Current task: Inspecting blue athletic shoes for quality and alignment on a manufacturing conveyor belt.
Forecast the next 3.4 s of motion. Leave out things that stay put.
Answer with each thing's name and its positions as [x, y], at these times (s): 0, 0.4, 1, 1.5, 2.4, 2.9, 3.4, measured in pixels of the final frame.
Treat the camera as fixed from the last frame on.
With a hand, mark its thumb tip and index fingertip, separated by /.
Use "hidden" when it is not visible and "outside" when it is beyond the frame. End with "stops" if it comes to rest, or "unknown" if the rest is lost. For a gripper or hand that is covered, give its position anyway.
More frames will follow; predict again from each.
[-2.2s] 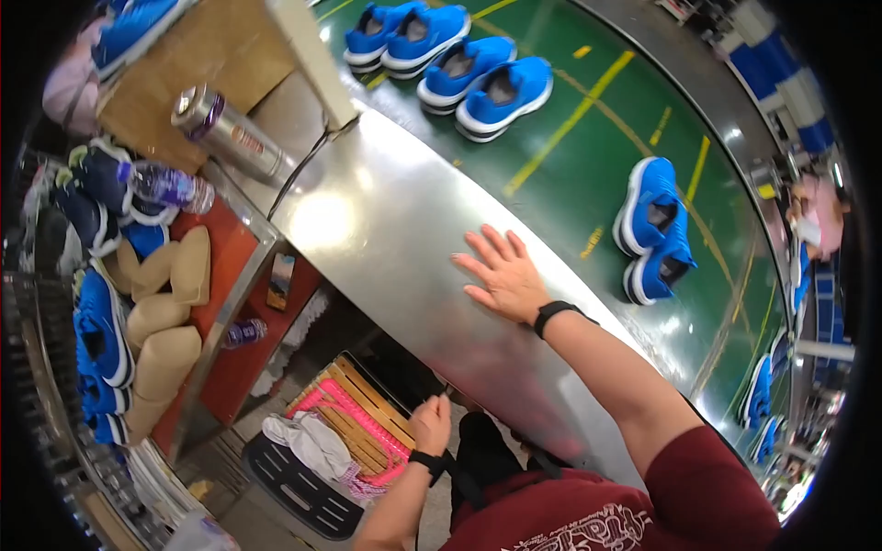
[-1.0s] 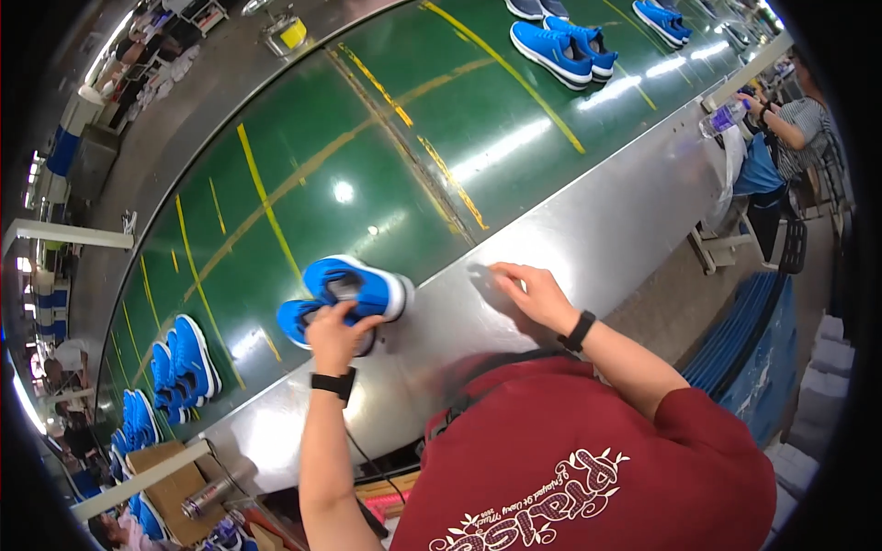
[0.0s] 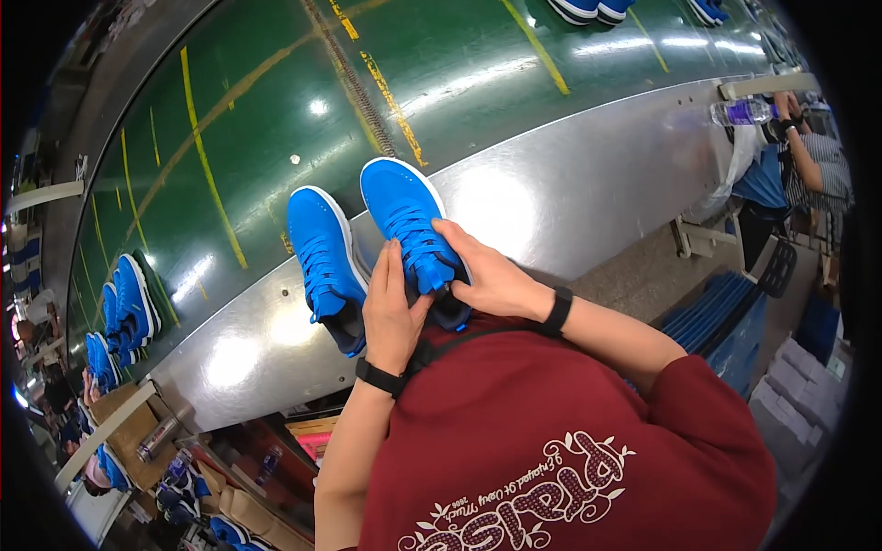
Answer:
blue athletic shoe, left foot: [325, 266] [325, 266] [325, 266] [325, 266] [326, 263] [344, 274] [428, 230]
blue athletic shoe, right foot: [412, 237] [406, 235] [401, 235] [399, 251] [408, 244] [410, 250] [502, 201]
left hand: [423, 290]/[396, 241] [422, 284]/[380, 242] [417, 286]/[368, 246] [425, 283]/[368, 242] [334, 289]/[299, 257] [350, 300]/[315, 272] [437, 261]/[390, 228]
right hand: [454, 274]/[439, 218] [442, 270]/[427, 248] [433, 252]/[417, 236] [456, 301]/[441, 221] [443, 258]/[431, 210] [431, 259]/[422, 216] [486, 227]/[497, 169]

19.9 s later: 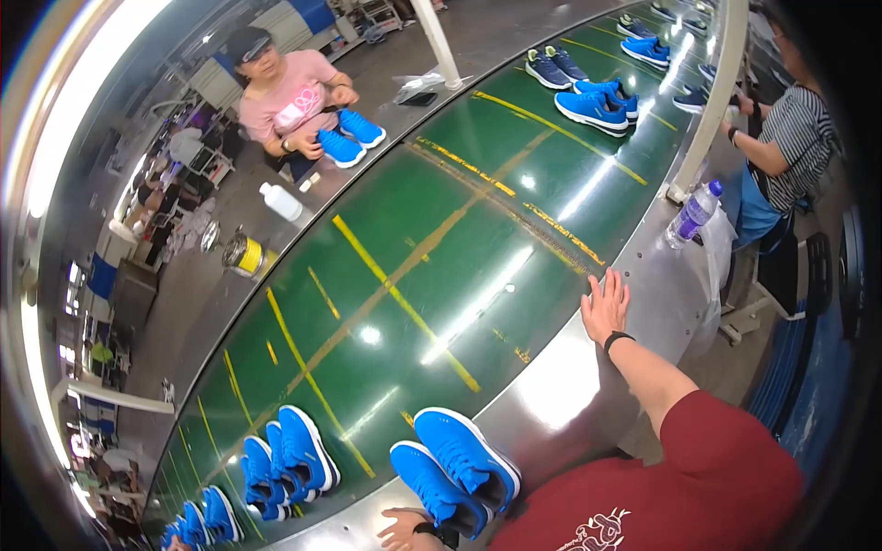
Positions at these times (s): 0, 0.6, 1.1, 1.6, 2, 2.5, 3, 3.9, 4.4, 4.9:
blue athletic shoe, left foot: [437, 488] [437, 488] [437, 488] [423, 489] [413, 503] [414, 503] [413, 504] [375, 519] stops
blue athletic shoe, right foot: [467, 456] [467, 456] [464, 444] [450, 454] [450, 454] [450, 454] [450, 454] [437, 469] [444, 479] [438, 488]
right hand: [585, 301]/[593, 280] [510, 424]/[507, 379] [498, 454]/[482, 419] [444, 503]/[428, 478] [436, 517]/[420, 499] [430, 510]/[421, 484] [406, 499]/[393, 471] [469, 484]/[450, 450] [485, 497]/[466, 463] [481, 495]/[458, 466]

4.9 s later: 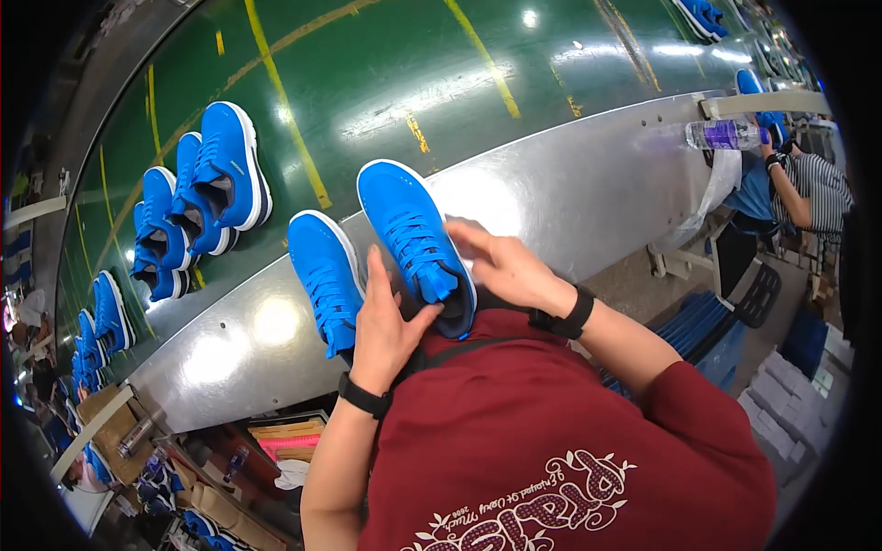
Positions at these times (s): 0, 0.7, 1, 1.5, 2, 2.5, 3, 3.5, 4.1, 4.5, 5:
blue athletic shoe, left foot: [327, 280] [327, 280] [327, 280] [327, 280] [327, 280] [327, 280] [337, 233] outside outside stops
blue athletic shoe, right foot: [416, 245] [403, 244] [398, 244] [387, 248] [388, 253] [367, 265] [419, 219] outside outside stops
blue athletic shoe, left foot: [150, 252] [150, 252] [150, 252] [150, 252] [150, 252] [150, 252] [150, 252] [150, 252] [150, 252] [150, 252] [152, 231]
blue athletic shoe, right foot: [165, 219] [165, 219] [165, 219] [165, 219] [165, 219] [165, 219] [165, 219] [165, 219] [165, 219] [165, 219] [182, 206]
left hand: [430, 305]/[377, 247] [375, 263]/[358, 231] [379, 256]/[364, 234] [355, 244]/[356, 233] [261, 342]/[252, 328] [389, 362]/[369, 314] [425, 310]/[393, 279] [373, 64]/[355, 31] [303, 212]/[282, 184] [224, 262]/[184, 236] [206, 264]/[187, 259]
right hand: [469, 270]/[447, 220] [436, 291]/[435, 217] [426, 281]/[431, 218] [419, 288]/[422, 222] [414, 275]/[417, 216] [408, 288]/[393, 220] [549, 135]/[570, 111] [542, 149]/[561, 124] [564, 135]/[580, 113] [523, 153]/[549, 135] [513, 162]/[537, 141]

